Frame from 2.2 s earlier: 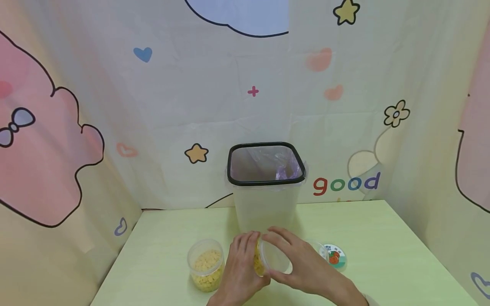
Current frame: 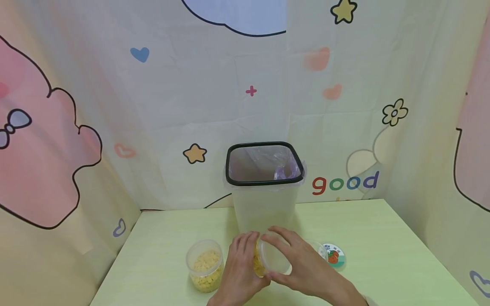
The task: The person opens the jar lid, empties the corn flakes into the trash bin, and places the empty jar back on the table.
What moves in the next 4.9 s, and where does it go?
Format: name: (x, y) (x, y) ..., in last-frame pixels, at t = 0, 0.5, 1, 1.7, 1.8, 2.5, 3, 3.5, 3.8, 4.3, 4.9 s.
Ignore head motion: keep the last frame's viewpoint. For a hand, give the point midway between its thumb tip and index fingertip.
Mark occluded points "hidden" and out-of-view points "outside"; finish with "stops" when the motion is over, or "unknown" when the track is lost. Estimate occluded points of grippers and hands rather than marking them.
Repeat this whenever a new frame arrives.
clear plastic screw-top jar: (255, 256) (255, 256) (254, 255) (254, 254) (252, 253) (244, 244) (241, 244) stops
translucent round jar lid: (275, 253) (273, 254) (272, 254) (276, 251) (277, 251) (280, 250) (276, 255) (273, 260) (273, 265) (274, 272) (275, 273)
right hand: (265, 248) (265, 254) (265, 252) (267, 248) (267, 248) (270, 245) (266, 251) (264, 258) (263, 262) (264, 268) (264, 269)

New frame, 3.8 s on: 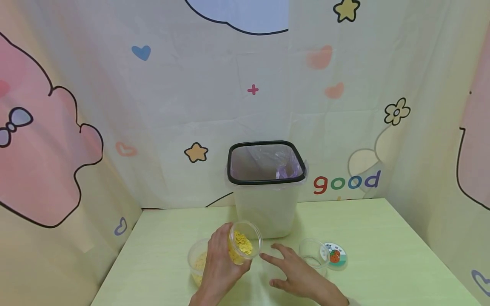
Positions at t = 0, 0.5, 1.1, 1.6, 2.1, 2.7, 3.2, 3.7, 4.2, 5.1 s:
clear plastic screw-top jar: (242, 243) (242, 243) (242, 244) (240, 244) (238, 241) (235, 230) (232, 219) (227, 204) (226, 190) (226, 168)
left hand: (244, 236) (244, 236) (244, 237) (242, 237) (240, 234) (237, 223) (234, 214) (230, 200) (228, 187) (228, 165)
right hand: (265, 261) (265, 268) (266, 268) (265, 264) (261, 252) (268, 236) (272, 223) (275, 205) (279, 188) (278, 164)

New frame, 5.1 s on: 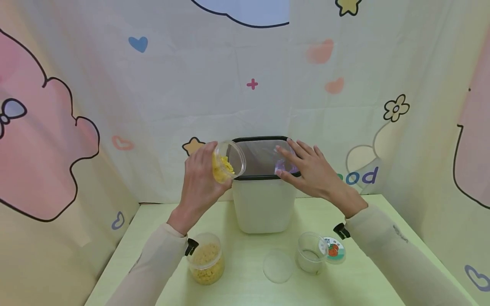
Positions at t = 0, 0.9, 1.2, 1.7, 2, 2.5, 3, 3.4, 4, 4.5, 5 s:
clear plastic screw-top jar: (225, 163) (224, 149) (226, 148) (228, 147) (229, 146) (233, 140) (236, 138) (236, 137) (239, 137) stops
left hand: (226, 161) (227, 149) (228, 147) (231, 145) (232, 145) (236, 139) (239, 138) (241, 137) (245, 138) (247, 138) (249, 139)
right hand: (277, 160) (277, 148) (284, 147) (291, 150) (294, 151) stops

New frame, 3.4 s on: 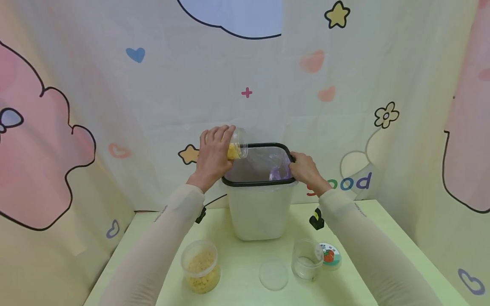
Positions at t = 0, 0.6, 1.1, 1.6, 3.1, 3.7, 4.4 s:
clear plastic screw-top jar: (231, 144) (234, 144) (235, 144) (237, 144) (240, 146) (241, 146) (243, 147)
left hand: (236, 143) (239, 144) (242, 144) (243, 145) (246, 145) (246, 147) (247, 149)

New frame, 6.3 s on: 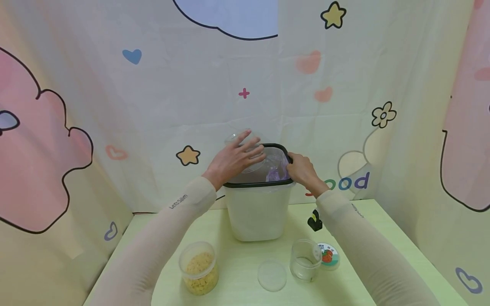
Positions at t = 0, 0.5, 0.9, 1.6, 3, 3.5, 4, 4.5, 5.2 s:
clear plastic screw-top jar: (245, 152) (246, 152) (245, 150) (243, 153) (245, 153) (244, 153) (244, 154) (238, 150) (230, 150)
left hand: (250, 157) (250, 157) (249, 156) (248, 158) (247, 160) (246, 161) (245, 160) (244, 156) (235, 151)

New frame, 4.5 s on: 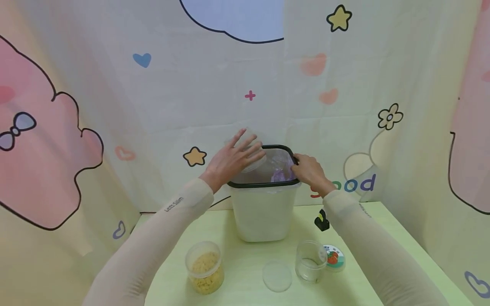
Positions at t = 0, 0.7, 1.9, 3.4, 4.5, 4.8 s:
clear plastic screw-top jar: (244, 151) (237, 150) (234, 159) (230, 191) (234, 218) (236, 225)
left hand: (250, 157) (242, 152) (231, 157) (230, 190) (237, 214) (238, 220)
right hand: (292, 159) (291, 155) (287, 162) (279, 195) (277, 217) (279, 223)

